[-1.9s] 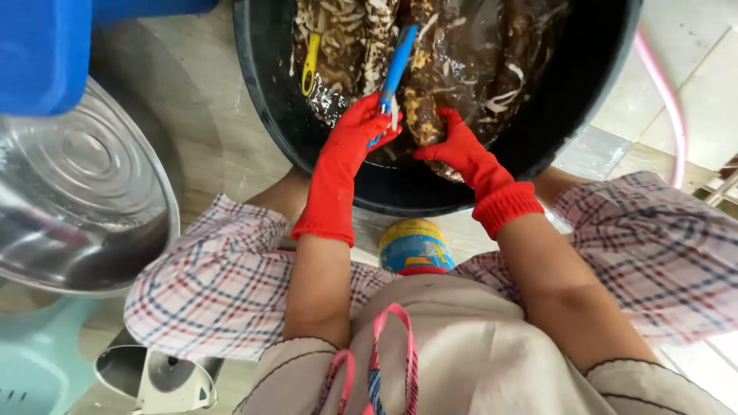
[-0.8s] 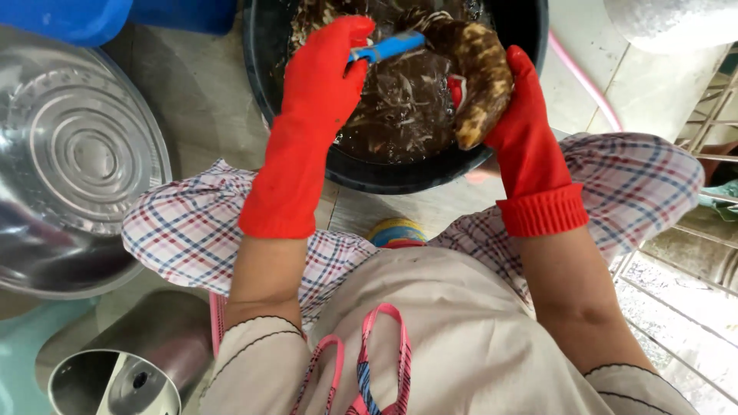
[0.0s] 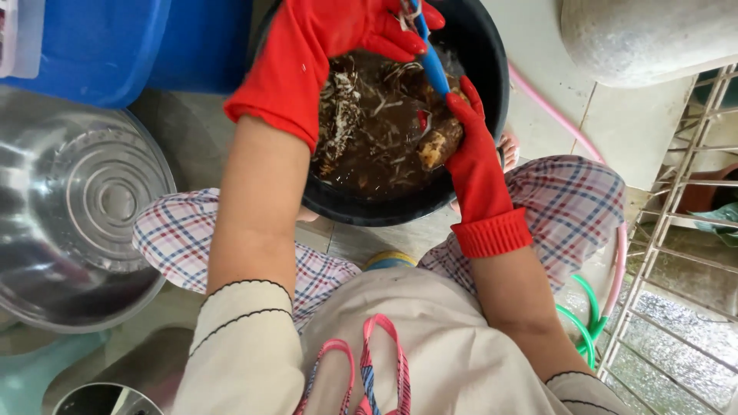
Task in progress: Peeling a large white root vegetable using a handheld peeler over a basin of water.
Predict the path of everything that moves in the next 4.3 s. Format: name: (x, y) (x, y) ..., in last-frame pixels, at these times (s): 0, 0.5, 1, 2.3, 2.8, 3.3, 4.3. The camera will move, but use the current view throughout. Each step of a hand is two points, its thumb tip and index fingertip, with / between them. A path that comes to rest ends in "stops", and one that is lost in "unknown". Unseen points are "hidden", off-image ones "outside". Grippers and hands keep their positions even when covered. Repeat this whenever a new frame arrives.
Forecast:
blue handheld peeler: (427, 48) (375, 58) (421, 86) (416, 78) (421, 83) (412, 84) (378, 81)
long curved brown-skinned root vegetable: (451, 110) (444, 94) (456, 72) (459, 66) (457, 60) stops
left hand: (434, 15)/(449, 6) (394, 63)/(390, 73) (412, 108)/(413, 94) (400, 88)/(404, 76) (408, 101)/(408, 83) (403, 97)/(401, 89) (377, 95)/(379, 93)
right hand: (451, 97)/(462, 79) (454, 97)/(453, 80) (485, 80)/(479, 87) (499, 72)/(484, 82) (502, 67)/(471, 76) (502, 62)/(480, 82) (503, 62)/(474, 76)

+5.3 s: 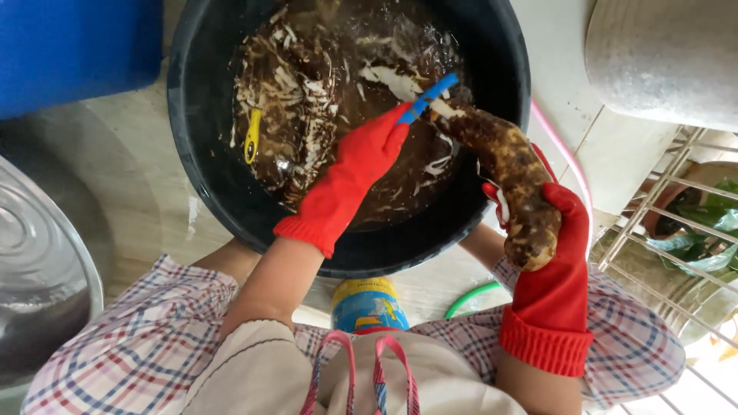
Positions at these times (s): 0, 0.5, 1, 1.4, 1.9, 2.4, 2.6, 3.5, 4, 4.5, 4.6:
blue handheld peeler: (420, 106) (389, 84) (353, 76) (360, 82) (374, 83) (413, 110) (351, 86) (346, 77) (336, 78) (339, 79) (358, 79)
long curved brown-skinned root vegetable: (492, 138) (486, 134) (480, 133) (476, 142) (483, 145) (486, 142) (473, 151) (470, 153) (465, 159) (456, 169) (458, 167)
left hand: (396, 115)/(397, 95) (379, 101)/(377, 87) (356, 89)/(350, 82) (364, 98)/(364, 103) (372, 106)/(369, 91) (394, 126)/(394, 104) (352, 95)/(350, 88) (348, 88)/(341, 78) (336, 92)/(328, 85) (334, 84)/(327, 93) (351, 106)/(349, 102)
right hand: (548, 171)/(519, 163) (540, 171)/(523, 148) (531, 189)/(530, 141) (519, 199)/(523, 146) (515, 200)/(522, 149) (520, 193)/(522, 147) (509, 206)/(512, 151) (492, 213)/(507, 153) (477, 223)/(495, 157) (482, 226)/(490, 162) (478, 228)/(489, 162)

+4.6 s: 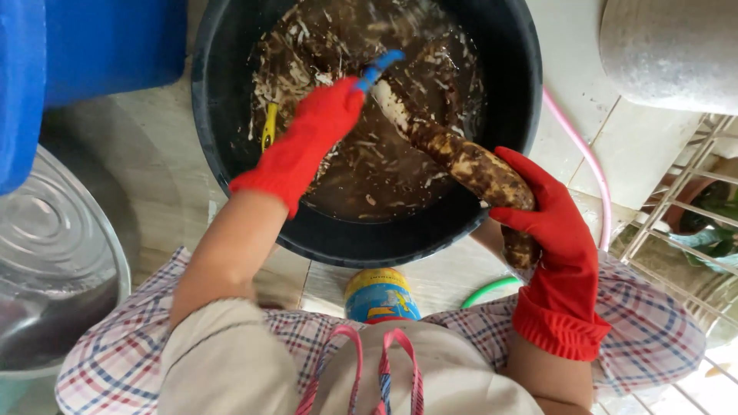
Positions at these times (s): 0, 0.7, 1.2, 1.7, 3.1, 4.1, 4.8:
blue handheld peeler: (369, 78) (394, 131) (399, 126) (390, 109) (419, 121) (401, 110) (409, 98)
long curved brown-skinned root vegetable: (467, 159) (463, 167) (461, 177) (494, 155) (524, 144) (532, 139) (536, 134)
left hand: (363, 105)/(360, 102) (374, 138)/(381, 119) (381, 140)/(386, 122) (383, 127)/(392, 126) (413, 142)/(410, 128) (403, 129)/(403, 122) (404, 117)/(407, 112)
right hand: (488, 219)/(499, 154) (486, 224)/(493, 156) (510, 224)/(487, 156) (571, 200)/(530, 133) (590, 188)/(562, 124) (594, 182)/(568, 125) (601, 177)/(579, 124)

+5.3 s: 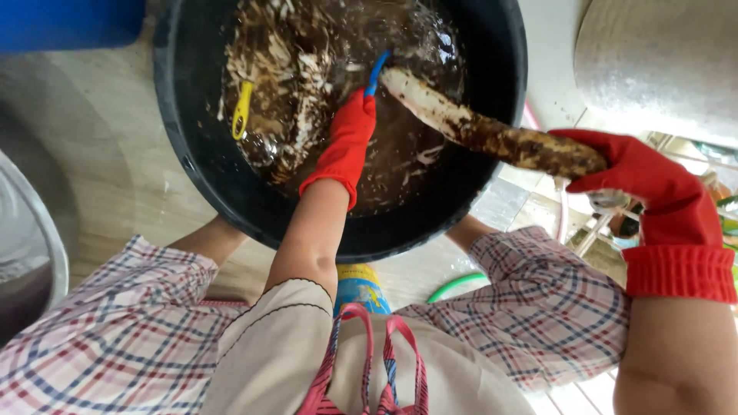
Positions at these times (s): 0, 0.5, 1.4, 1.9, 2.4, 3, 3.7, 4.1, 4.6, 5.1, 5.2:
blue handheld peeler: (372, 83) (359, 91) (409, 111) (412, 116) (420, 119) (440, 136) (373, 100) (416, 107) (401, 102) (454, 138) (455, 135)
long curved brown-skinned root vegetable: (507, 143) (504, 151) (518, 156) (516, 159) (519, 162) (520, 164) (521, 160) (516, 157) (517, 156) (518, 148) (517, 140)
left hand: (370, 98)/(370, 96) (355, 105)/(361, 104) (401, 137)/(399, 123) (401, 138)/(402, 121) (408, 138)/(409, 129) (425, 148)/(425, 131) (371, 110)/(367, 128) (409, 110)/(405, 115) (387, 113)/(389, 115) (471, 122)/(480, 142) (481, 115)/(486, 136)
right hand: (575, 196)/(551, 137) (578, 195)/(543, 137) (588, 193)/(529, 141) (584, 190)/(526, 142) (584, 191)/(516, 141) (582, 182)/(517, 140) (583, 174)/(516, 139) (573, 175)/(511, 143) (570, 168)/(511, 142) (570, 150)/(515, 127) (565, 137)/(513, 120)

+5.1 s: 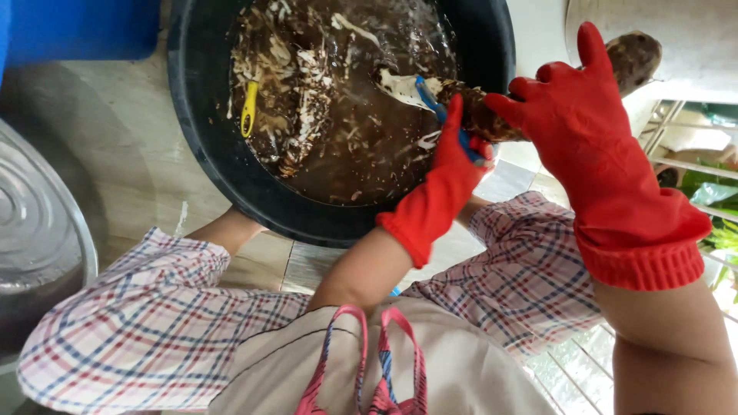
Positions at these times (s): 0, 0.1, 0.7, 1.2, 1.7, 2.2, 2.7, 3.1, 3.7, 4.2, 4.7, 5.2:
blue handheld peeler: (443, 115) (444, 112) (435, 88) (417, 93) (386, 87) (365, 87) (395, 88) (388, 86) (377, 90) (356, 89) (375, 85) (382, 94)
long curved brown-skinned root vegetable: (503, 118) (502, 110) (510, 87) (506, 101) (502, 99) (503, 96) (500, 92) (499, 89) (505, 88) (498, 85) (519, 86) (536, 84)
left hand: (457, 97)/(470, 117) (467, 90)/(475, 111) (451, 86)/(462, 100) (408, 111)/(409, 118) (381, 100)/(385, 111) (369, 100)/(369, 111) (381, 104)/(390, 109) (379, 99)/(379, 108) (373, 104)/(369, 112) (356, 97)/(353, 106) (376, 102)/(372, 110) (375, 107)/(374, 115)
right hand: (551, 113)/(495, 95) (546, 102)/(493, 88) (531, 55)/outside (526, 100)/(573, 11) (518, 111)/(560, 28) (517, 112)/(561, 27) (515, 109)/(555, 25) (518, 113)/(554, 36) (528, 104)/(569, 21) (524, 109)/(561, 30) (552, 86)/outside (581, 58)/outside

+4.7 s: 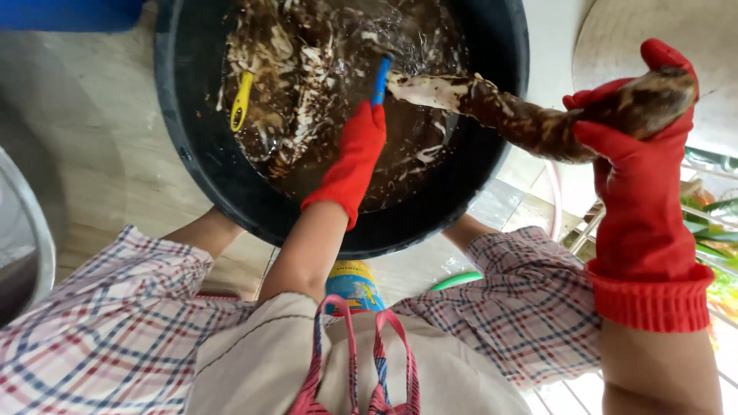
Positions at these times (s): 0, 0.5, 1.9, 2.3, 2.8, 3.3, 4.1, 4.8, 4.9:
blue handheld peeler: (379, 92) (386, 102) (369, 86) (371, 90) (367, 88) (362, 100) (363, 87) (435, 107) (429, 108)
long curved brown-skinned root vegetable: (544, 131) (559, 129) (543, 120) (544, 119) (540, 119) (545, 124) (535, 108) (518, 119) (514, 123)
left hand: (379, 111)/(374, 117) (377, 115)/(375, 121) (371, 98)/(367, 106) (369, 100)/(370, 111) (369, 97)/(370, 107) (368, 125)/(374, 122) (361, 104)/(360, 114) (421, 136)/(420, 130) (418, 132)/(414, 132)
right hand: (578, 138)/(646, 53) (609, 113)/(676, 46) (623, 101)/(647, 81) (643, 82)/(631, 90) (643, 85)/(634, 94) (632, 90)/(641, 78) (568, 142)/(596, 90) (536, 170)/(554, 122) (530, 173)/(551, 123)

